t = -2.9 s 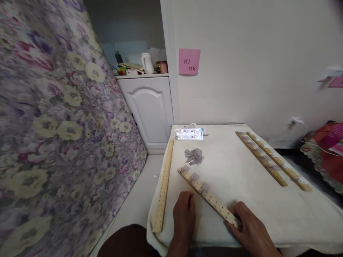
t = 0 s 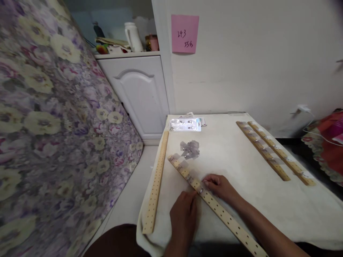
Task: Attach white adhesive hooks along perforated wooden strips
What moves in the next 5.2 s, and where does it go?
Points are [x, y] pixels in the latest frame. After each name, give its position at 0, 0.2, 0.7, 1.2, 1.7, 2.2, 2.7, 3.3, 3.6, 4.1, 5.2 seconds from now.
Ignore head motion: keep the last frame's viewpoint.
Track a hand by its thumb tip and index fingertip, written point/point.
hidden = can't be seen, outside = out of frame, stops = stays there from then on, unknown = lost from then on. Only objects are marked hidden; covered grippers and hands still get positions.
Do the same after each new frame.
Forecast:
right hand: [205, 183]/[204, 185] [205, 183]/[203, 185] [204, 183]/[203, 185] [206, 184]/[205, 186] [205, 184]/[204, 184] [205, 184]/[204, 185] [204, 188]/[203, 184] [204, 189]/[203, 183] [203, 188]/[203, 182] [205, 165]/[206, 164] [225, 179]/[227, 183]

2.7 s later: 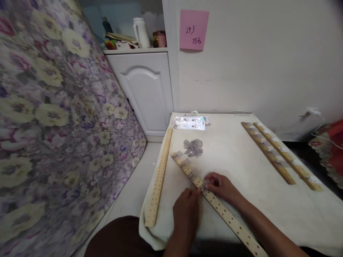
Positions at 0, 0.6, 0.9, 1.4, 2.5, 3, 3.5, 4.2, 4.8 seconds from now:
clear adhesive hook: hidden hidden hidden hidden [221, 181] [222, 181] [224, 185] [220, 203] [218, 202]
left hand: [196, 198]/[201, 191] [196, 198]/[201, 192] [194, 198]/[200, 190] [191, 195]/[196, 187] [194, 196]/[198, 193] [194, 195]/[198, 192] [195, 195]/[198, 193] [206, 218]/[212, 209] [207, 220]/[216, 206]
right hand: [206, 186]/[206, 182] [206, 187]/[205, 181] [205, 186]/[205, 180] [208, 163]/[209, 162] [228, 178]/[229, 183] [232, 182]/[220, 175] [234, 186]/[234, 185] [223, 196]/[223, 198] [222, 195]/[223, 197]

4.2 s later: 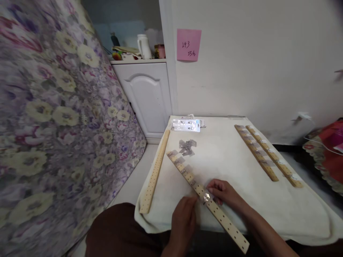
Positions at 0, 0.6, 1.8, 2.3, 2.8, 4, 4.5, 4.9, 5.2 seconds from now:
clear adhesive hook: hidden hidden hidden hidden hidden hidden [190, 153] [186, 153] [203, 162]
clear adhesive hook: hidden hidden hidden hidden hidden hidden hidden [184, 153] [200, 161]
right hand: [209, 188]/[210, 191] [209, 189]/[210, 191] [210, 188]/[209, 191] [210, 189]/[211, 191] [209, 190]/[209, 190] [213, 183]/[212, 183] [196, 155]/[194, 154] [194, 153]/[191, 153] [213, 165]/[209, 166]

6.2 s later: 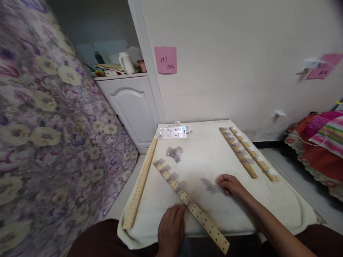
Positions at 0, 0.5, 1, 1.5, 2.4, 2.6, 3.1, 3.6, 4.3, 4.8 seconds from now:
clear adhesive hook: [212, 188] [221, 185] [219, 185] [219, 184] [219, 196] [215, 202] [204, 218] stops
clear adhesive hook: [206, 183] [214, 184] [215, 182] [215, 182] [204, 171] stops
left hand: [179, 217]/[185, 208] [179, 215]/[183, 206] [215, 195]/[215, 173] [213, 185]/[217, 175] [219, 209]/[218, 191] [217, 213]/[213, 198] [199, 238]/[198, 222] [193, 238]/[199, 223] [191, 241]/[201, 221] [192, 241]/[201, 221]
right hand: [221, 184]/[220, 183] [229, 182]/[225, 182] [230, 184]/[225, 184] [230, 185]/[224, 184] [225, 191]/[224, 190] [221, 198]/[220, 196] [209, 208]/[208, 208] stops

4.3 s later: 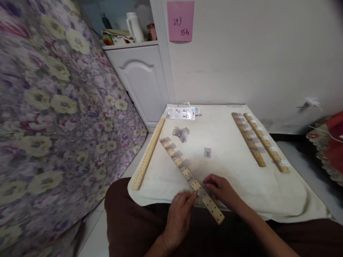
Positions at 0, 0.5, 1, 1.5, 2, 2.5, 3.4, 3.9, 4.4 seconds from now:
right hand: [208, 186]/[205, 186] [207, 185]/[205, 185] [207, 184]/[205, 185] [208, 184]/[205, 185] [208, 185]/[205, 185] [208, 184]/[205, 186] [203, 188]/[203, 184] [202, 189]/[202, 184] [206, 186]/[205, 181]

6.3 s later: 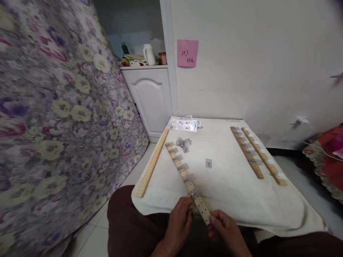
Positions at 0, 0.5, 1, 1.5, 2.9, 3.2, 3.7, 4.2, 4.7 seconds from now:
clear adhesive hook: [208, 163] [208, 163] [208, 163] [210, 163] [210, 192] [207, 190] [205, 191] [201, 195] [201, 201]
left hand: [190, 210]/[196, 204] [189, 211]/[195, 206] [190, 210]/[195, 205] [190, 211]/[196, 204] [211, 198]/[215, 190] [208, 193]/[209, 186] [205, 193]/[200, 187] [201, 197]/[195, 191] [193, 212]/[195, 211]
right hand: [209, 215]/[210, 223] [211, 213]/[211, 218] [216, 167]/[214, 164] [212, 164]/[212, 160] [209, 187]/[209, 186] [208, 190]/[206, 192] [208, 188]/[208, 191] [206, 193]/[205, 192] [208, 199]/[206, 196]

